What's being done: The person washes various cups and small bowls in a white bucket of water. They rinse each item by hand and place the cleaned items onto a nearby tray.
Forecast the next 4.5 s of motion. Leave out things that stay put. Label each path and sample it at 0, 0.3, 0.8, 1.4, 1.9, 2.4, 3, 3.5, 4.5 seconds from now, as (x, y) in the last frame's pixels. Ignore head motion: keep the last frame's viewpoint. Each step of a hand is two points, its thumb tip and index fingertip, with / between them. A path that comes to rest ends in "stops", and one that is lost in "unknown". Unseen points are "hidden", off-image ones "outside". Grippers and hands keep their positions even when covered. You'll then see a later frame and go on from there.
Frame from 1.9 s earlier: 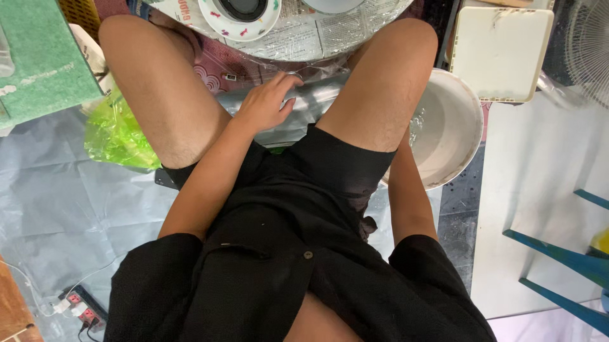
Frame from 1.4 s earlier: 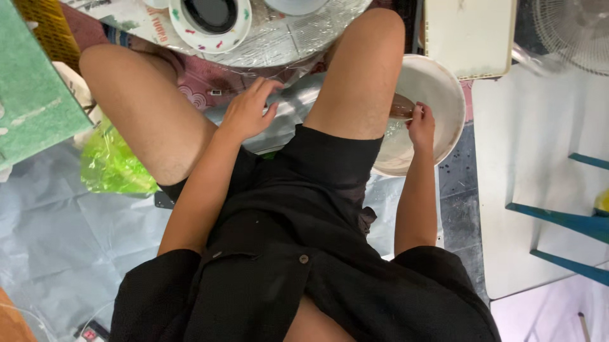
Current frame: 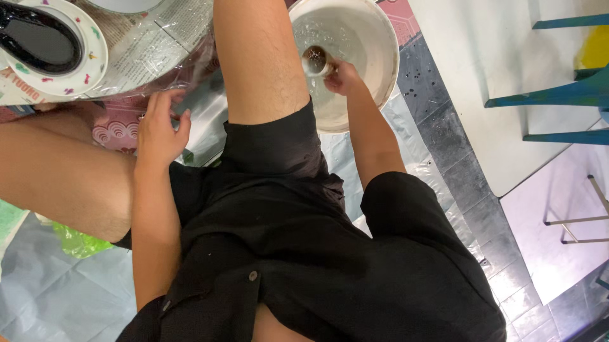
brown and cream ceramic cup: (317, 62) (339, 45) (345, 42) (344, 42) (363, 36) (382, 23) (322, 61) (346, 42) (365, 27)
left hand: (188, 113)/(180, 92) (189, 114)/(182, 92) (191, 114)/(184, 93) (192, 115)/(186, 95) (192, 115)/(186, 95) (193, 114)/(187, 96) (193, 114)/(187, 96) (193, 114)/(188, 95) (196, 119)/(191, 101)
right hand: (332, 57)/(325, 64) (335, 46)/(322, 47) (332, 37)/(317, 29) (321, 30)/(315, 21) (385, 15)/(367, 7) (406, 10)/outside (344, 41)/(343, 39) (361, 23)/(342, 22) (348, 25)/(399, 4)

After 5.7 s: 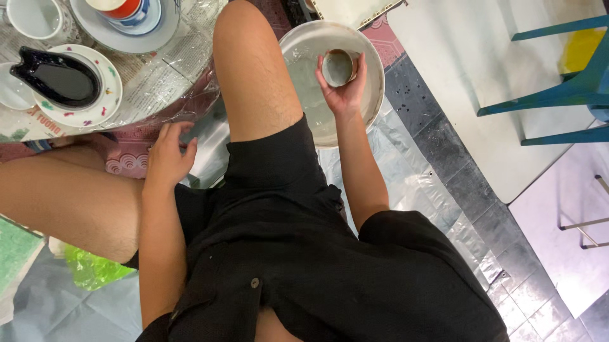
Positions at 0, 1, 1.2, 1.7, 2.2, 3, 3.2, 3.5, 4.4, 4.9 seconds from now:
brown and cream ceramic cup: (339, 67) (318, 66) (309, 87) (341, 50) (347, 54) (311, 95) (319, 90) (337, 87) stops
left hand: (195, 139)/(189, 122) (193, 141)/(188, 125) (193, 144)/(189, 128) (196, 143)/(191, 128) (197, 147)/(192, 132) (195, 146)/(191, 130) (215, 123)/(214, 107) (321, 110)/(335, 68) (328, 105)/(337, 66) (329, 105)/(336, 65)
right hand: (365, 53)/(342, 47) (313, 60)/(323, 61) (313, 69)/(306, 76) (362, 36)/(334, 38) (345, 53)/(363, 37) (312, 77)/(308, 84) (323, 72)/(309, 82) (344, 71)/(320, 73) (333, 94)/(327, 85) (324, 102)/(319, 94)

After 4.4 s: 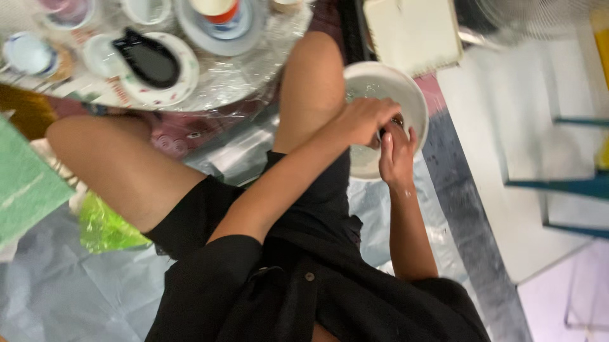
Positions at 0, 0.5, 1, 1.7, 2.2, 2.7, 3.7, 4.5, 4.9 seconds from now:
brown and cream ceramic cup: (388, 128) (387, 129) (397, 126) (402, 152) hidden hidden hidden (414, 119) (399, 115)
left hand: (377, 143)/(396, 112) (379, 144)/(396, 112) (389, 146)/(401, 110) (382, 128)/(398, 106) (390, 120)/(406, 102) (398, 109)/(411, 88) (397, 110)/(412, 89) (400, 106)/(411, 88) (398, 102)/(408, 84)
right hand: (388, 135)/(383, 126) (377, 140)/(372, 132) (373, 139)/(416, 116) (394, 165)/(421, 144) (394, 118)/(404, 108) (383, 125)/(391, 107) (381, 114)/(374, 104) (426, 114)/(429, 111) (374, 115)/(385, 109)

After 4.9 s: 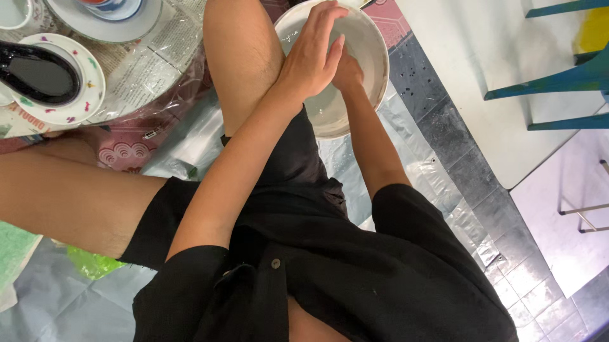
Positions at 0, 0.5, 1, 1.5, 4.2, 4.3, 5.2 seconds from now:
brown and cream ceramic cup: (350, 52) (337, 51) (373, 53) (354, 86) hidden hidden hidden
left hand: (339, 38)/(343, 13) (330, 34)/(339, 14) (333, 38)/(339, 17) (323, 95)/(325, 67) unknown
right hand: (325, 59)/(335, 48) (341, 51)/(336, 62) (387, 36)/(390, 36) (355, 71)/(362, 66) (52, 177)/(23, 150) (54, 190)/(11, 142) (345, 54)/(344, 51)

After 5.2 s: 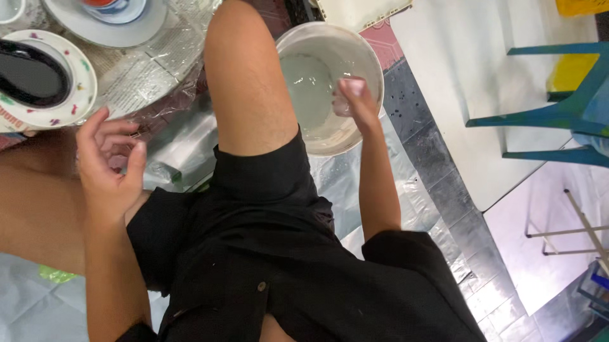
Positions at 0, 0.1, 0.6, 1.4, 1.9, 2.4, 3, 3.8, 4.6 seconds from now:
small pale pink cup: (346, 98) (329, 98) (305, 97) (351, 73) (302, 97) (307, 83) (346, 71) (299, 95) (334, 66)
left hand: (143, 147)/(107, 115) (147, 148)/(115, 120) (160, 148)/(136, 121) (163, 148)/(137, 120) (173, 147)/(149, 117) (175, 143)/(152, 114) (177, 145)/(156, 113) (177, 146)/(157, 115) (183, 144)/(166, 114)
right hand: (344, 82)/(343, 78) (330, 76)/(327, 83) (294, 94)/(312, 83) (358, 73)/(332, 62) (303, 80)/(307, 95) (302, 93)/(307, 70) (361, 71)/(329, 61) (291, 84)/(300, 88) (344, 68)/(344, 55)

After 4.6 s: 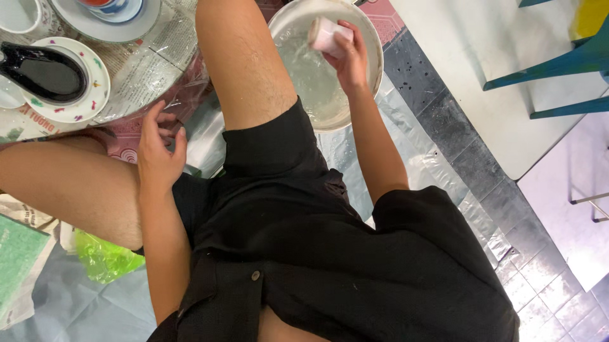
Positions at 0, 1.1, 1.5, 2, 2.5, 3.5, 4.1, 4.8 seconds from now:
small pale pink cup: (330, 37) (305, 77) (315, 47) (355, 45) (311, 62) (310, 62) (342, 69) (333, 71)
left hand: (183, 131)/(161, 102) (181, 134)/(160, 105) (182, 132)/(161, 103) (183, 132)/(164, 103) (176, 142)/(156, 112) (205, 108)/(191, 71) (328, 92)/(339, 44) (326, 94)/(330, 52)
right hand: (340, 38)/(340, 24) (297, 81)/(310, 73) (311, 59)/(321, 32) (368, 43)/(338, 34) (319, 48)/(313, 49) (301, 73)/(311, 43) (326, 87)/(352, 47) (323, 93)/(328, 75)

